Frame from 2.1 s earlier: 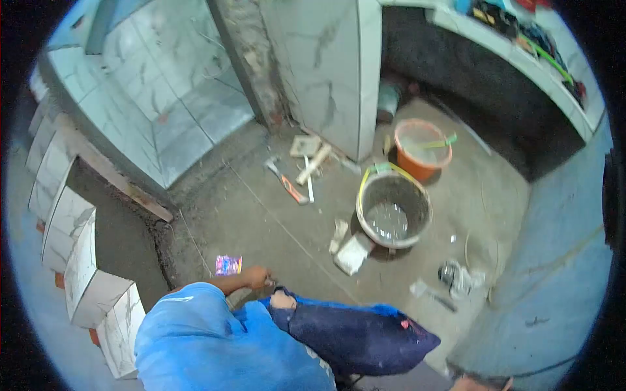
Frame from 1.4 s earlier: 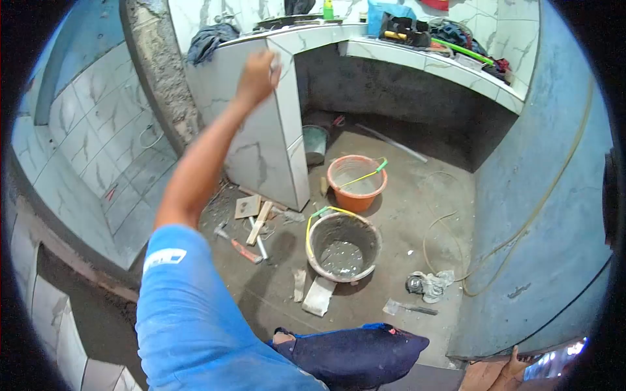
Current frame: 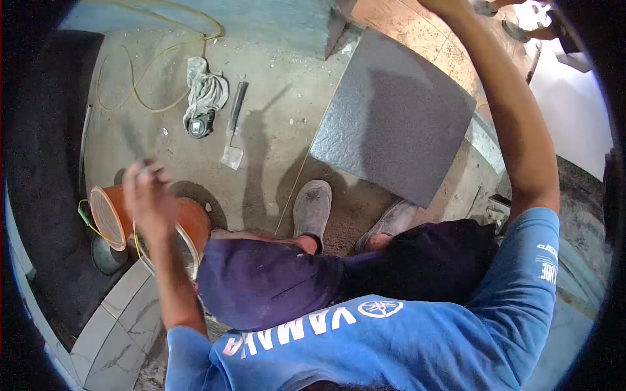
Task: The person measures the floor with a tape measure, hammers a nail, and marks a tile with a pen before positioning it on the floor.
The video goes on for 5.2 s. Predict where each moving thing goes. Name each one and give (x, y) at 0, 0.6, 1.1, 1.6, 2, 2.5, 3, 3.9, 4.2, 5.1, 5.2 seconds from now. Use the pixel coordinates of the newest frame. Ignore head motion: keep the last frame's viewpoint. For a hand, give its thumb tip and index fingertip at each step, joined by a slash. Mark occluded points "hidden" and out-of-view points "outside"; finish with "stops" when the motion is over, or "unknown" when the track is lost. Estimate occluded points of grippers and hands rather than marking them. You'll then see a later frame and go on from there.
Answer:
black marker pen with white end: (135, 147) (377, 152) (384, 139) (342, 193) (342, 202) (348, 198) (351, 171) (337, 156) (369, 174) (381, 127) (367, 127)
left hand: (146, 180)/(142, 167) (350, 146)/(352, 148) (368, 135)/(371, 131) (335, 183)/(340, 180) (332, 209)/(328, 206) (329, 204)/(327, 202) (336, 188)/(338, 193) (328, 169)/(327, 173) (354, 174)/(348, 175) (307, 209)/(310, 215) (306, 206)/(310, 212)

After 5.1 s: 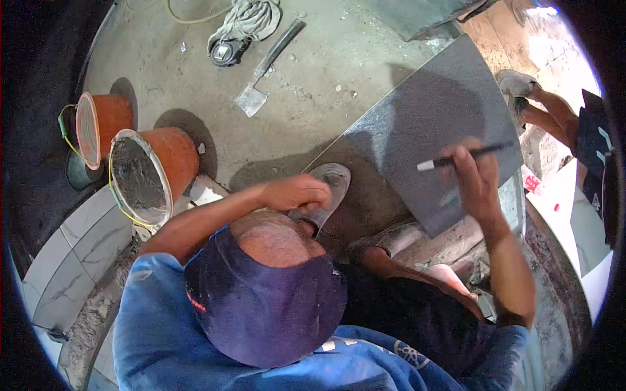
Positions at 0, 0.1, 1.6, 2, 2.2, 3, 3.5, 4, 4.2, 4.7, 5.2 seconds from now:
black marker pen with white end: (465, 155) (450, 147) (376, 178) (376, 164) (400, 116) (356, 108) stops
left hand: (326, 202)/(325, 208) (326, 197)/(327, 204) (346, 196)/(349, 201) (353, 195)/(355, 194) (335, 145)/(335, 143) (340, 138)/(341, 140) stops
right hand: (453, 151)/(444, 159) (438, 146)/(430, 156) (382, 181)/(386, 161) (374, 167)/(379, 163) (374, 117)/(380, 110) (347, 128)/(355, 119) stops

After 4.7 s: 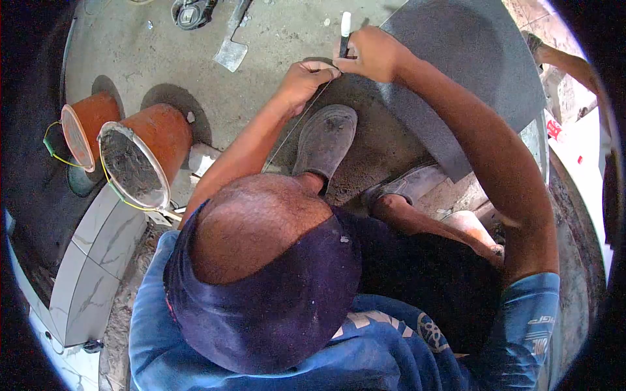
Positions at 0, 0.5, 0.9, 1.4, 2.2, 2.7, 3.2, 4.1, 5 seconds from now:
black marker pen with white end: (344, 41) (345, 41) (345, 40) (345, 40) (346, 40) (347, 41) (346, 43) (400, 28) (472, 224)
left hand: (337, 73)/(340, 75) (337, 73)/(339, 77) (337, 73)/(339, 75) (337, 72)/(339, 75) (336, 73)/(340, 76) (336, 73)/(339, 76) (337, 74)/(339, 76) (333, 73)/(336, 78) (441, 56)/(437, 50)
right hand: (339, 64)/(349, 53) (338, 63)/(349, 52) (337, 63)/(353, 51) (338, 64)/(353, 51) (338, 64)/(352, 54) (339, 66)/(347, 53) (338, 67)/(350, 54) (379, 55)/(387, 45) (470, 205)/(470, 205)

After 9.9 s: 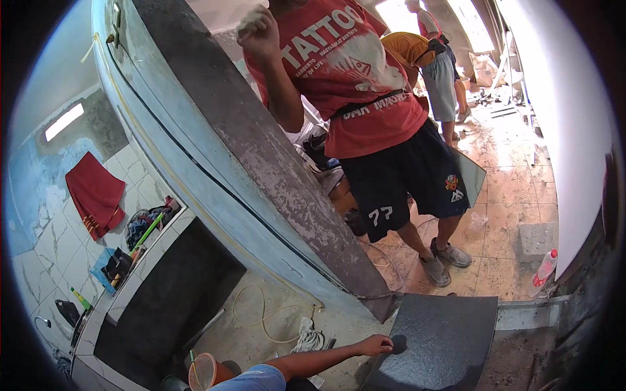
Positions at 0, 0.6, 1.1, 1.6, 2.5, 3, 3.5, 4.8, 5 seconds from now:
black marker pen with white end: hidden hidden hidden outside outside (478, 320) (439, 326) (424, 325) (423, 327)

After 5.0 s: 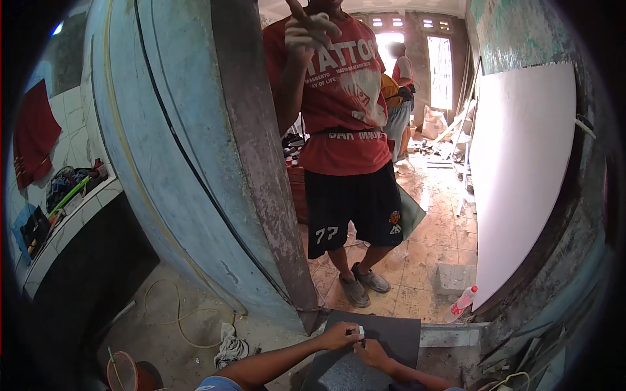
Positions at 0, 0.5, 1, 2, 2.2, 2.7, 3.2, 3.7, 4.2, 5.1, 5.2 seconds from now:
black marker pen with white end: (363, 339) (358, 338) (360, 339) (372, 337) (389, 307) (425, 209) (382, 229) (385, 239) (387, 240) (299, 232) (290, 236)
small white pen cap: hidden hidden hidden hidden (340, 310) (347, 241) (344, 251) (354, 267) (361, 270) hidden hidden
left hand: (360, 337)/(357, 338) (358, 334)/(356, 333) (354, 333)/(350, 330) (333, 335)/(333, 336) (342, 310)/(343, 316) (349, 246)/(353, 238) (346, 256)/(350, 249) (356, 269)/(359, 269) (362, 272)/(367, 271) (319, 256)/(315, 246) (311, 253)/(308, 246)
right hand: (355, 345)/(357, 350) (355, 340)/(356, 338) (358, 337)/(355, 335) (365, 341)/(364, 342) (395, 299)/(392, 299) (463, 197)/(457, 179) (409, 216)/(409, 200) (406, 219)/(413, 195) (401, 218)/(406, 196) (371, 234)/(381, 208) (350, 245)/(358, 226)

